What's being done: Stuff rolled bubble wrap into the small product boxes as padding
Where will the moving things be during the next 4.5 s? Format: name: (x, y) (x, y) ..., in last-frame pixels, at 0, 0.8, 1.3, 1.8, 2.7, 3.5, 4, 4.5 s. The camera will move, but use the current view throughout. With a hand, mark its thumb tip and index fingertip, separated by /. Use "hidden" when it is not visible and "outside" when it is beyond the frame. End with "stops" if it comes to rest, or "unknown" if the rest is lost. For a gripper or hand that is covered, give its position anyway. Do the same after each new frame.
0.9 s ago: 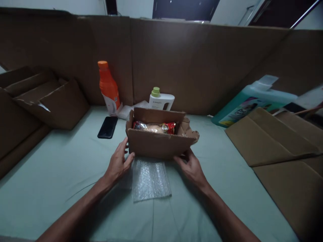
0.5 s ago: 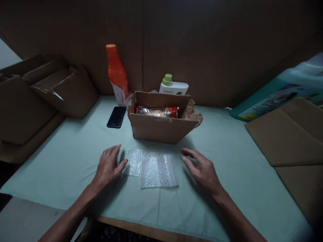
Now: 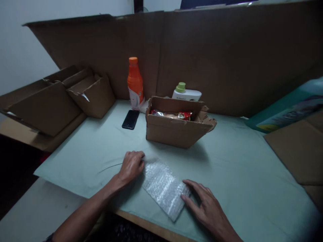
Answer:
cardboard box with clear-wrapped pastry pack: (176, 123) (176, 123) (176, 123) (176, 123) (176, 123) (176, 119) (179, 120) (169, 140)
bubble wrap sheet: (164, 187) (155, 182) (157, 180) (158, 181) (169, 197) hidden hidden (188, 147)
left hand: (139, 161)/(143, 160) (143, 192)/(149, 176) (145, 187)/(149, 176) (145, 183)/(150, 171) (162, 201)/(161, 167) (154, 126)/(161, 124) (154, 133)/(148, 116) (149, 173)/(139, 149)
right hand: (182, 191)/(181, 182) (168, 220)/(161, 207) (168, 207)/(167, 196) (167, 196)/(166, 184) (174, 197)/(169, 191) (194, 128)/(186, 131) (199, 139)/(201, 133) (191, 161)/(194, 157)

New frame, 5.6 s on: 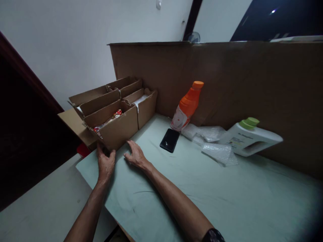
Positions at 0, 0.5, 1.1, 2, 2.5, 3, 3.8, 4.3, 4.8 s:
cardboard box with clear-wrapped pastry pack: (112, 126) (122, 131) stops
cardboard box with red and white snack packets: hidden hidden hidden (277, 231) (292, 212) (282, 203) (256, 184) stops
bubble wrap sheet: (220, 153) (220, 153) (220, 153) (220, 153) (220, 153) (185, 178) outside outside outside
left hand: (114, 148)/(102, 137) (169, 216)/(172, 202) (186, 233)/(190, 222) unknown
right hand: (125, 155)/(124, 141) (191, 228)/(188, 215) unknown

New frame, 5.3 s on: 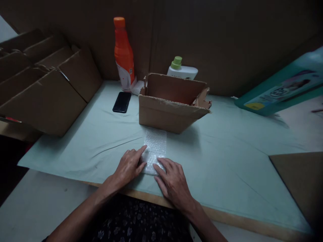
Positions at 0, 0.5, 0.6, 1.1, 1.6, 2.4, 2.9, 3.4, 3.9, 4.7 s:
cardboard box with red and white snack packets: (172, 104) (172, 104) (172, 104) (172, 104) (172, 104) (178, 101) (175, 95) (185, 106) (119, 126) (92, 119)
bubble wrap sheet: (154, 153) (155, 155) (153, 153) (149, 154) (152, 167) (198, 89) (188, 100) stops
left hand: (144, 163)/(147, 147) (144, 161)/(148, 149) (145, 163)/(149, 151) (140, 156)/(141, 145) (147, 165)/(140, 147) (150, 106)/(159, 91) (144, 109)/(146, 87) (160, 124)/(151, 102) (103, 155)/(95, 141) (94, 152)/(93, 145)
right hand: (159, 175)/(153, 167) (161, 170)/(158, 163) (160, 170)/(154, 164) (153, 155)/(154, 143) (158, 173)/(162, 157) (208, 91)/(199, 90) (216, 89)/(208, 87) (194, 126)/(198, 132) (146, 139)/(142, 128) (116, 145)/(112, 134)

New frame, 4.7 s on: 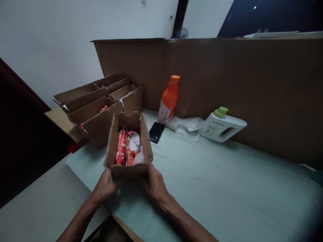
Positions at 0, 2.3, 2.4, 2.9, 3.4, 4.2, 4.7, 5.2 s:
cardboard box with red and white snack packets: (129, 145) (138, 108) stops
cardboard box with red snack bags: hidden hidden outside (225, 196) (241, 171) (245, 170) stops
bubble wrap strip: (193, 124) (193, 124) (193, 124) (193, 124) (193, 124) (195, 134) (189, 212) (171, 191)
bubble wrap strip: hidden hidden hidden hidden hidden (194, 134) (199, 220) outside
left hand: (120, 177)/(121, 168) (174, 212)/(181, 201) (181, 214)/(188, 196) (179, 201)/(180, 185) (184, 149)/(191, 142) (186, 142)/(178, 143) (172, 219)/(168, 212) (151, 183)/(147, 174)
right hand: (141, 177)/(140, 164) outside outside outside (256, 211)/(257, 204) (265, 213)/(262, 205) (209, 219)/(203, 217) outside

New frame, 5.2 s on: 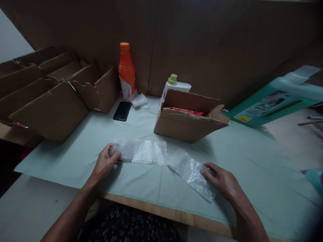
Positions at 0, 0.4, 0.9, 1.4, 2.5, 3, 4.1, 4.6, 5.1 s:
bubble wrap strip: (141, 152) (141, 150) (141, 150) (140, 149) (144, 152) (144, 151) (148, 159) (151, 154) (167, 167)
bubble wrap strip: (192, 174) (191, 176) (155, 161) (150, 155) (146, 164) (146, 162) (149, 166) (151, 154) (166, 167)
left hand: (123, 151)/(119, 147) (127, 157)/(121, 138) (134, 150)/(134, 140) (131, 147)/(135, 138) (138, 172)/(138, 155) (139, 171)/(140, 154) (138, 173)/(146, 164) (137, 160)/(130, 147) (159, 162)/(152, 138)
right hand: (202, 169)/(202, 168) (201, 180)/(194, 175) (174, 153)/(173, 155) (160, 146)/(159, 142) (165, 181)/(162, 170) (154, 187)/(147, 183) (153, 172)/(148, 164) (155, 159)/(152, 151) (172, 170)/(170, 167)

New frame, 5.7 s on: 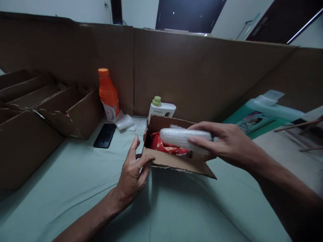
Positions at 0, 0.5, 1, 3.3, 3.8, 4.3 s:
cardboard box with red snack bags: (174, 148) (177, 144) (177, 142) (30, 151) stops
bubble wrap strip: (184, 138) (153, 138) (153, 137) (153, 137) hidden hidden
bubble wrap strip: (184, 138) (153, 138) (153, 137) (153, 137) hidden hidden
left hand: (148, 162)/(154, 159) (147, 161)/(155, 155) (151, 158)/(143, 133) unknown
right hand: (188, 136)/(187, 135) (149, 140)/(149, 137) (193, 163)/(196, 154) (62, 197)/(51, 188) (62, 198)/(52, 199) (62, 197)/(53, 197)

